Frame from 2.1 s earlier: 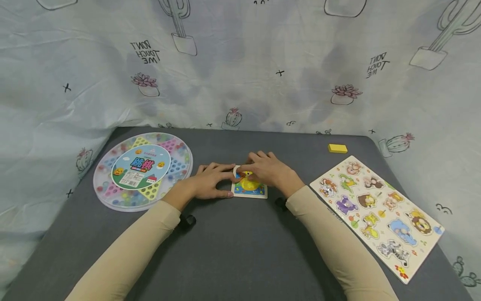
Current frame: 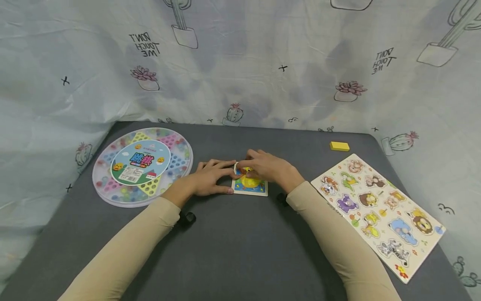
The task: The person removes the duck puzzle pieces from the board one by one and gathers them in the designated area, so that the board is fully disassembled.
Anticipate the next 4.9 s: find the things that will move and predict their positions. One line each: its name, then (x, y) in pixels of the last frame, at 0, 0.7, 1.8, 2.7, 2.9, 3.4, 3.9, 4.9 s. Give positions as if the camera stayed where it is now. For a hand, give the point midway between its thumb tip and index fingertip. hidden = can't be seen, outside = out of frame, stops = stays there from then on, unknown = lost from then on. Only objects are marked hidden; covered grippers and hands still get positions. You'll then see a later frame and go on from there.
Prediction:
blue corner puzzle piece with orange beak: (238, 169) (240, 170) (242, 168) (263, 163) (268, 165) (278, 169) (272, 173) (273, 176)
right hand: (240, 175) (240, 176) (240, 168) (260, 159) (266, 161) (276, 165) (270, 170) (269, 176)

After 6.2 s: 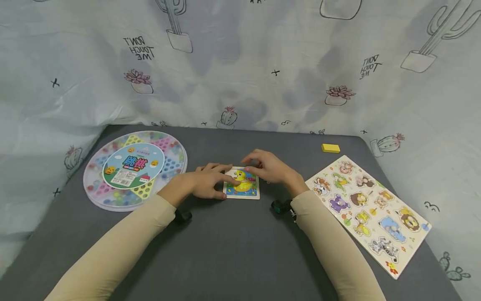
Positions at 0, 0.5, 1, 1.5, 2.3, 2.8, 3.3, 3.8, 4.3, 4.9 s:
yellow duck head puzzle piece: (241, 172) (241, 173) (241, 173) (240, 171) (244, 166) (255, 168) (268, 166) (276, 171) (278, 176) (276, 177)
right hand: (241, 168) (235, 174) (235, 175) (235, 174) (238, 167) (249, 167) (264, 165) (273, 171) (277, 175) (274, 176)

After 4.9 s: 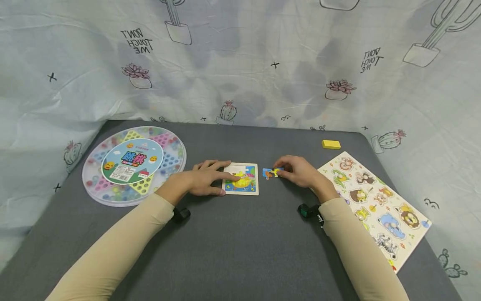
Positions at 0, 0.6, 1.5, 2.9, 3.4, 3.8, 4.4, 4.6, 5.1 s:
blue corner puzzle piece with green patch: (251, 170) (251, 170) (251, 170) (251, 170) (251, 169) (252, 169) (256, 166) (263, 165) (276, 165)
right hand: (274, 172) (276, 173) (263, 170) (247, 172) (248, 170) (247, 171) (252, 168) (257, 166) (272, 165)

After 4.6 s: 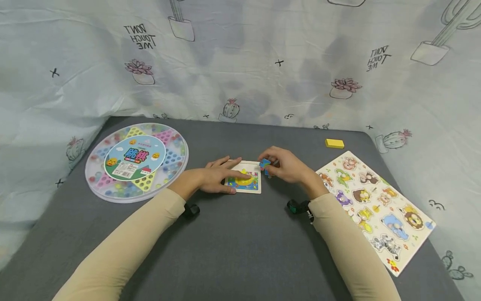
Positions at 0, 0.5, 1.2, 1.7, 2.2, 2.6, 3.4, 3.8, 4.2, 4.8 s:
blue corner puzzle piece with green patch: (265, 164) (279, 164) (294, 171) (297, 174) (295, 174) stops
right hand: (260, 165) (275, 164) (292, 170) (295, 174) (293, 173) (292, 175) (290, 171) (274, 168) (253, 168) (235, 170)

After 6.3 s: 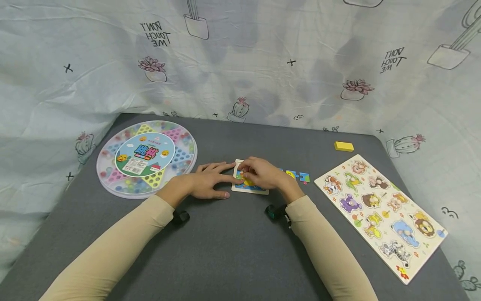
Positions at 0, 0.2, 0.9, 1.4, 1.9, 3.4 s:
blue and yellow edge puzzle piece: (240, 175) (240, 175) (241, 174) (241, 172) (248, 170) (281, 183)
right hand: (238, 173) (238, 174) (238, 172) (238, 172) (245, 170) (281, 183)

